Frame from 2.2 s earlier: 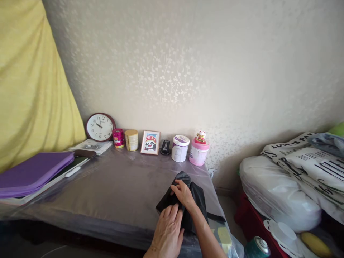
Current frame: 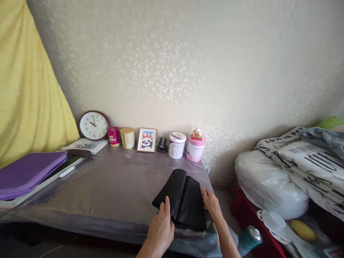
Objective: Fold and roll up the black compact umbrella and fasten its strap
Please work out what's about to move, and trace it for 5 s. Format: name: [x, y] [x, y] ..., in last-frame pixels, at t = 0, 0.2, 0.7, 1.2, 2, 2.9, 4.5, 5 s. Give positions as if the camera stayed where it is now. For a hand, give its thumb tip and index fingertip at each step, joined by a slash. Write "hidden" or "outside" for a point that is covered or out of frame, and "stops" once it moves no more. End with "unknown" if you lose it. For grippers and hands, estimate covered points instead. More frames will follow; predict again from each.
left hand: [167, 221]/[168, 197] [166, 220]/[166, 196] [166, 220]/[167, 196] [166, 222]/[167, 197] [165, 221]/[165, 206] [166, 220]/[174, 198] [161, 216]/[162, 184] [158, 220]/[161, 192]

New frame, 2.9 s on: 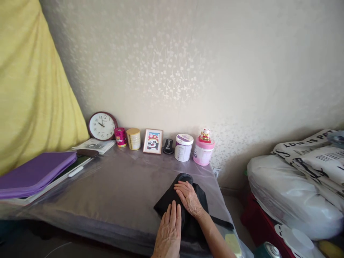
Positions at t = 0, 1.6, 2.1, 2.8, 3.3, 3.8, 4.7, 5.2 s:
black compact umbrella: [182, 205] [187, 210] [193, 212] [188, 205] [189, 207] [187, 209] [185, 209] [185, 207]
left hand: [172, 230]/[180, 206] [166, 228]/[168, 192] [163, 234]/[166, 201] [169, 235]/[169, 200] [170, 237]/[172, 202] [171, 239]/[173, 204] [174, 233]/[174, 212] [168, 238]/[178, 208]
right hand: [179, 190]/[174, 189] [209, 189]/[206, 187] unknown

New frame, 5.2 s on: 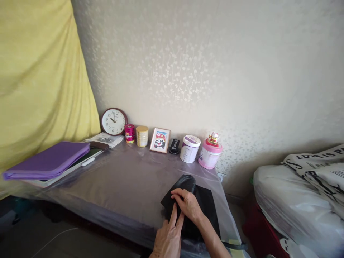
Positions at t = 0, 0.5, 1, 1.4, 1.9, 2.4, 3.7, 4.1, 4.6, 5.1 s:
left hand: [171, 236]/[183, 208] [169, 233]/[181, 207] [170, 236]/[179, 206] [170, 235]/[180, 207] [171, 237]/[180, 206] [171, 237]/[180, 206] [169, 239]/[177, 210] [171, 235]/[176, 213] [175, 234]/[184, 209] [174, 235]/[179, 209]
right hand: [176, 194]/[171, 194] [182, 183]/[178, 182] [191, 176]/[188, 176] [211, 199]/[210, 196] [213, 206]/[213, 204] [209, 204]/[205, 206] [184, 179]/[184, 177] [177, 182]/[178, 179] [176, 186]/[173, 185] [175, 190]/[171, 188]

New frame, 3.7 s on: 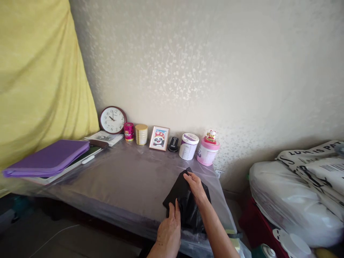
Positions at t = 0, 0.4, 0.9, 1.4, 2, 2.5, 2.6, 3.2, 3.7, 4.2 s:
left hand: [170, 231]/[177, 204] [172, 227]/[176, 206] [175, 226]/[183, 202] [174, 226]/[179, 203] [171, 223]/[179, 201] [170, 222]/[179, 200] [170, 223]/[179, 200] [173, 221]/[178, 199] stops
right hand: [184, 174]/[183, 173] [176, 178]/[178, 175] [175, 182]/[172, 180] [175, 185]/[171, 183] [179, 193]/[174, 192] [182, 173]/[178, 176] [183, 172]/[179, 174] [212, 192]/[208, 194] [207, 194]/[205, 199] [208, 185]/[204, 191]

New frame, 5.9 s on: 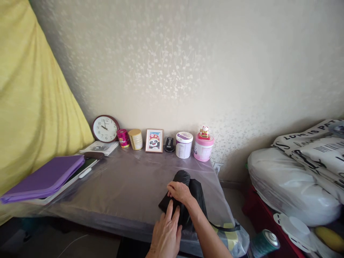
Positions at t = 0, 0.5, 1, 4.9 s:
black compact umbrella: [183, 200] [183, 200] [183, 203] [190, 201]
left hand: [175, 225]/[179, 207] [171, 226]/[176, 204] [170, 226]/[175, 202] [177, 226]/[173, 201]
right hand: [169, 187]/[167, 194] [170, 197]/[164, 197] [179, 175]/[176, 176] [208, 197]/[204, 197]

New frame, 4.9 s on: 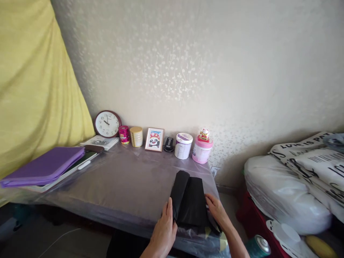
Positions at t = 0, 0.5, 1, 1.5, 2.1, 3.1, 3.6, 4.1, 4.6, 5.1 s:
left hand: [172, 222]/[170, 199] [172, 222]/[170, 198] [172, 222]/[170, 201] [172, 222]/[171, 209] [172, 228]/[175, 209] [168, 232]/[176, 207] [168, 230]/[175, 201] [168, 230]/[173, 201] stops
right hand: [204, 197]/[200, 197] [200, 193]/[201, 199] [181, 183]/[181, 183] [174, 186]/[176, 182] [173, 186]/[175, 181] [167, 195]/[163, 198] [171, 186]/[167, 188] [180, 173]/[179, 171] [203, 191]/[202, 190] [195, 196]/[196, 191]

